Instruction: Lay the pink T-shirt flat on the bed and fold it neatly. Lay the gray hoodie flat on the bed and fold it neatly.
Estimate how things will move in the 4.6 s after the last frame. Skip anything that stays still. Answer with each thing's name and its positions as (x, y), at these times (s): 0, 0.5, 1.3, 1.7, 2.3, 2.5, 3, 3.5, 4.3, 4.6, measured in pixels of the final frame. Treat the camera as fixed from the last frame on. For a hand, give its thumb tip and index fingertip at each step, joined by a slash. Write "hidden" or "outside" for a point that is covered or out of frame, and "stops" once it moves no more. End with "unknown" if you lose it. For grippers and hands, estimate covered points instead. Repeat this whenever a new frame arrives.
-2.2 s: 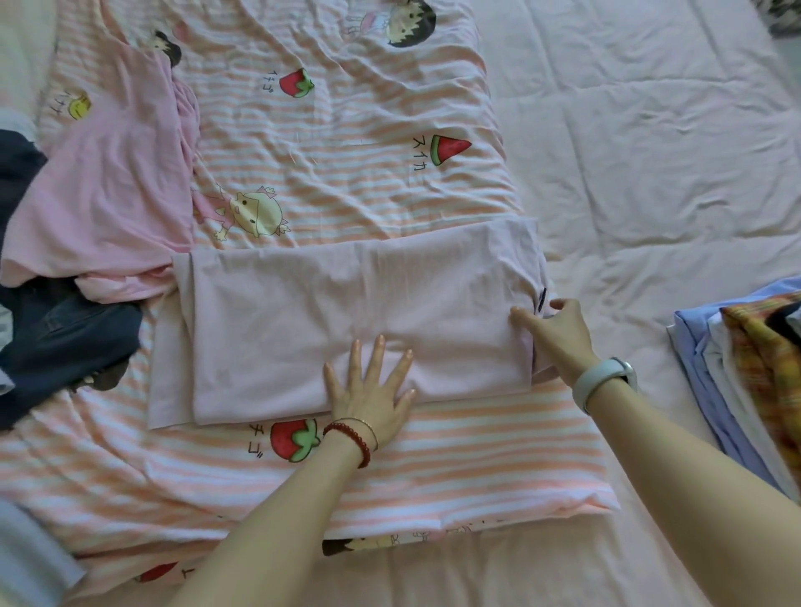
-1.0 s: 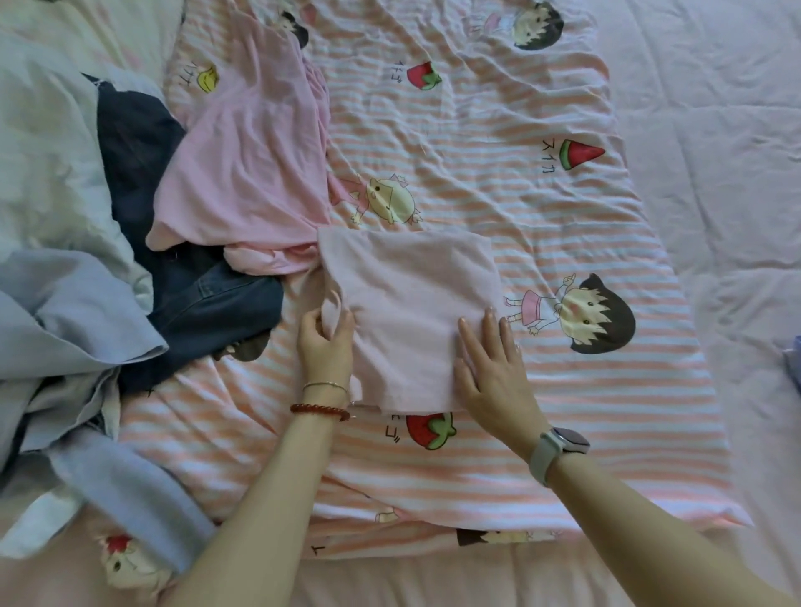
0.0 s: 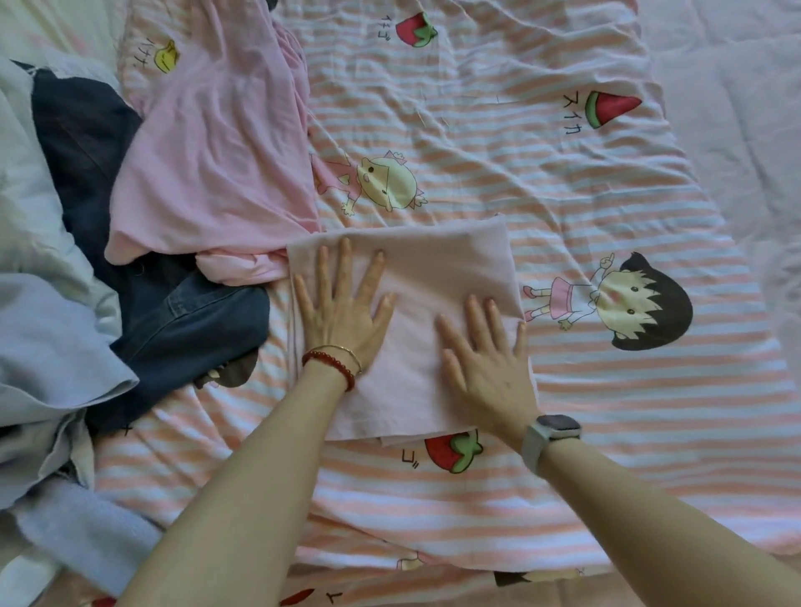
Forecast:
pale pink T-shirt: (407, 328) (413, 329) (508, 525) (752, 561) outside outside outside outside stops
left hand: (389, 293)/(376, 246) (320, 305)/(310, 316) (410, 537)/(405, 510) (745, 579)/(743, 550) outside outside outside outside outside outside
right hand: (442, 348)/(441, 306) (500, 308)/(505, 298) (675, 583)/(658, 547) outside outside outside outside outside outside outside

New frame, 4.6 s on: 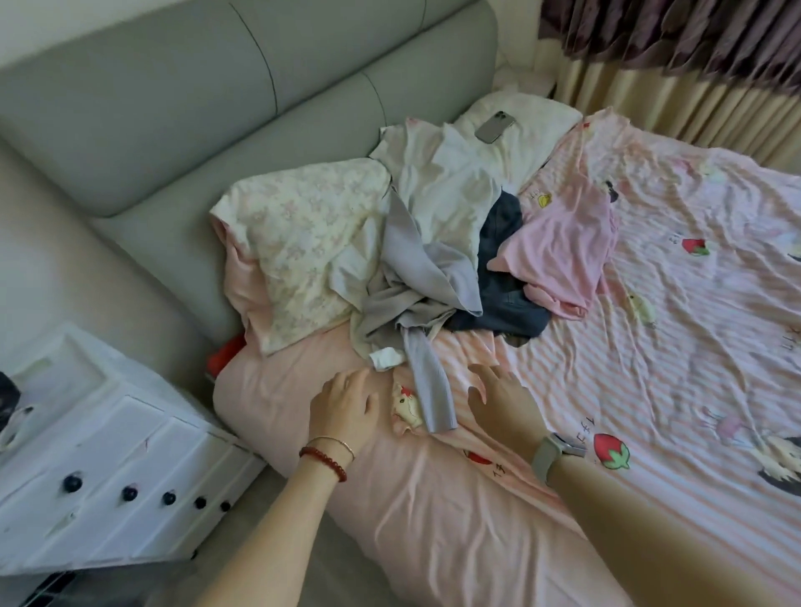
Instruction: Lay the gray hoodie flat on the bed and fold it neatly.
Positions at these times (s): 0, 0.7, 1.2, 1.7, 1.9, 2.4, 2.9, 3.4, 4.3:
gray lettered sweater (hoodie): (413, 290) (407, 288) (457, 326) (525, 388) (530, 388) (495, 371) (509, 394) (538, 416) (566, 466)
left hand: (369, 388)/(363, 362) (350, 337)/(343, 323) (432, 351)/(419, 316) (443, 371)/(473, 343) (456, 336)/(458, 338) (512, 307)/(518, 292) (454, 355)/(472, 334) (503, 381)/(529, 345) (557, 367)/(552, 372)
right hand: (471, 384)/(469, 358) (430, 285)/(429, 272) (560, 383)/(560, 377) (530, 451)/(562, 434) (482, 401)/(517, 382) (559, 355)/(556, 357) (447, 402)/(477, 407) (687, 420)/(685, 413) (666, 533)/(667, 532)

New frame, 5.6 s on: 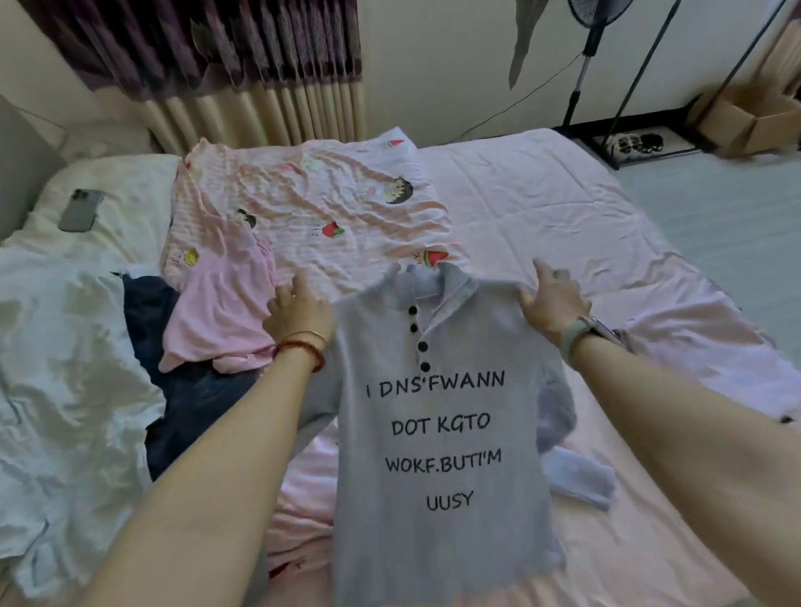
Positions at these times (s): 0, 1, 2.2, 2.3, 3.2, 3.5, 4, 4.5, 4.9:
gray lettered sweater (hoodie): (438, 419) (431, 436) (457, 391) (462, 381) (450, 415) (428, 426) (420, 429) (429, 426) (423, 424)
left hand: (316, 296)/(302, 271) (345, 550)/(319, 545) (612, 392)/(605, 357) (635, 386)/(619, 354) (372, 393)/(381, 402) (343, 458)/(349, 470) (372, 485)/(374, 486) (264, 501)/(240, 500) (262, 574)/(261, 553)
right hand: (518, 282)/(535, 257) (554, 532)/(561, 527) (774, 389)/(771, 381) (782, 374)/(774, 365) (394, 426)/(396, 427) (362, 493)/(359, 486) (420, 434)/(422, 408) (352, 497)/(346, 469) (338, 462)/(336, 447)

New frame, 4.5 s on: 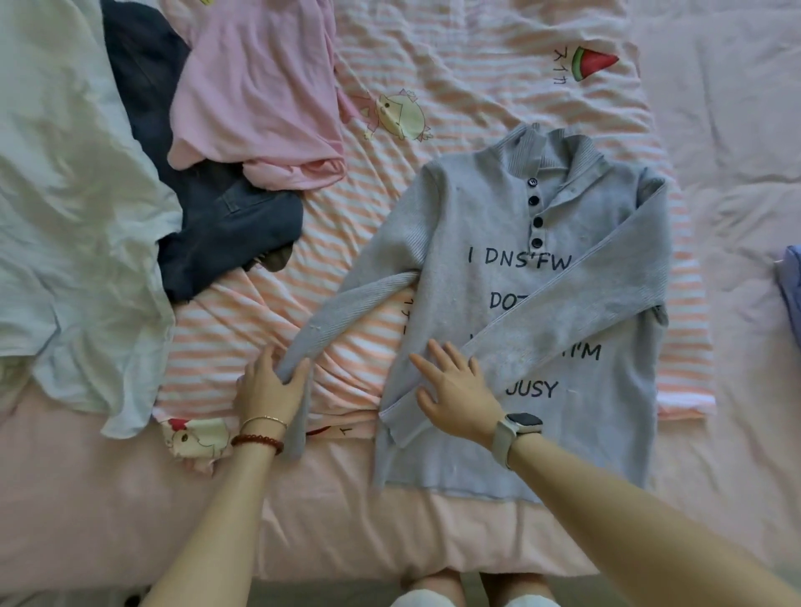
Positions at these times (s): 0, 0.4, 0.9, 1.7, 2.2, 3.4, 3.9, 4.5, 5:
gray lettered sweater (hoodie): (532, 319) (532, 318) (520, 320) (517, 318) (508, 311) (530, 339) (539, 334) (548, 297) (535, 383)
left hand: (305, 361)/(276, 352) (301, 441)/(300, 416) (352, 436)/(353, 404) (203, 295)/(195, 307) (358, 356)/(362, 351) (547, 292)/(566, 253) (493, 241)/(487, 212) (499, 180)/(488, 165) (435, 403)/(434, 397)
right hand: (416, 383)/(410, 347) (408, 344)/(405, 321) (379, 339)/(379, 309) (405, 355)/(400, 318) (419, 302)/(400, 305) (639, 414)/(631, 417) (642, 267)/(661, 235) (640, 192)/(653, 190) (669, 431)/(656, 414)

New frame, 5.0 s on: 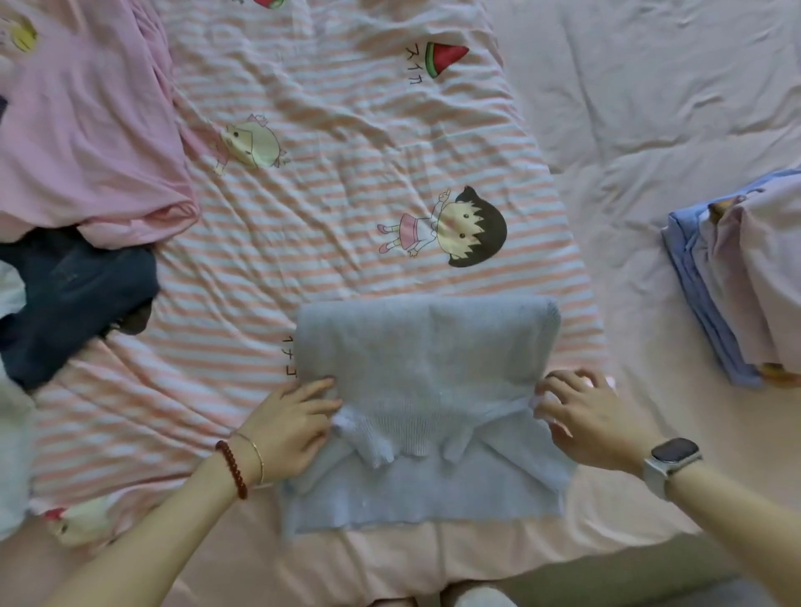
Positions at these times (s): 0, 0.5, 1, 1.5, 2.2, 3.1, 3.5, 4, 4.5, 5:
gray lettered sweater (hoodie): (425, 407) (423, 410) (427, 470) (423, 480) (423, 477) (368, 487) (351, 468) (358, 481) (584, 444) outside
left hand: (319, 449)/(315, 444) (353, 342)/(343, 319) (315, 549)/(338, 520) (352, 475)/(348, 423) (432, 499)/(435, 447) (334, 446)/(308, 411) (326, 467)/(291, 441) (323, 472)/(314, 453) (546, 412)/(531, 391) outside
right hand: (565, 432)/(549, 417) (511, 329)/(509, 303) (553, 545)/(536, 509) (507, 488)/(490, 442) (520, 480)/(529, 456) (427, 508)/(415, 468) (333, 462)/(355, 418) (392, 480)/(409, 458) (713, 496)/(744, 453) outside

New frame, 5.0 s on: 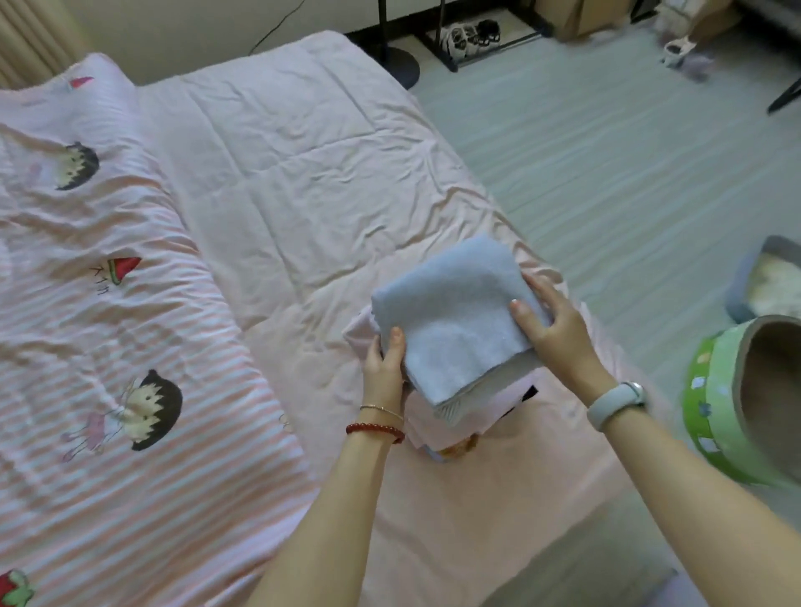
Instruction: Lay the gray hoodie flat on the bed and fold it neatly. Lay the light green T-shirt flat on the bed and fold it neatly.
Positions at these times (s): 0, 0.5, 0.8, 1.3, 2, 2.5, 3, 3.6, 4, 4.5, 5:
gray lettered sweater (hoodie): (461, 323) (450, 330) (446, 336) (443, 331) (443, 331) hidden hidden hidden hidden hidden hidden
left hand: (403, 328)/(407, 325) (440, 354)/(420, 314) (427, 364)/(408, 323) (416, 356)/(394, 316) outside outside outside outside outside outside outside
right hand: (508, 300)/(517, 270) (465, 340)/(463, 303) (446, 361)/(439, 323) (447, 359)/(442, 317) outside outside outside outside outside outside outside

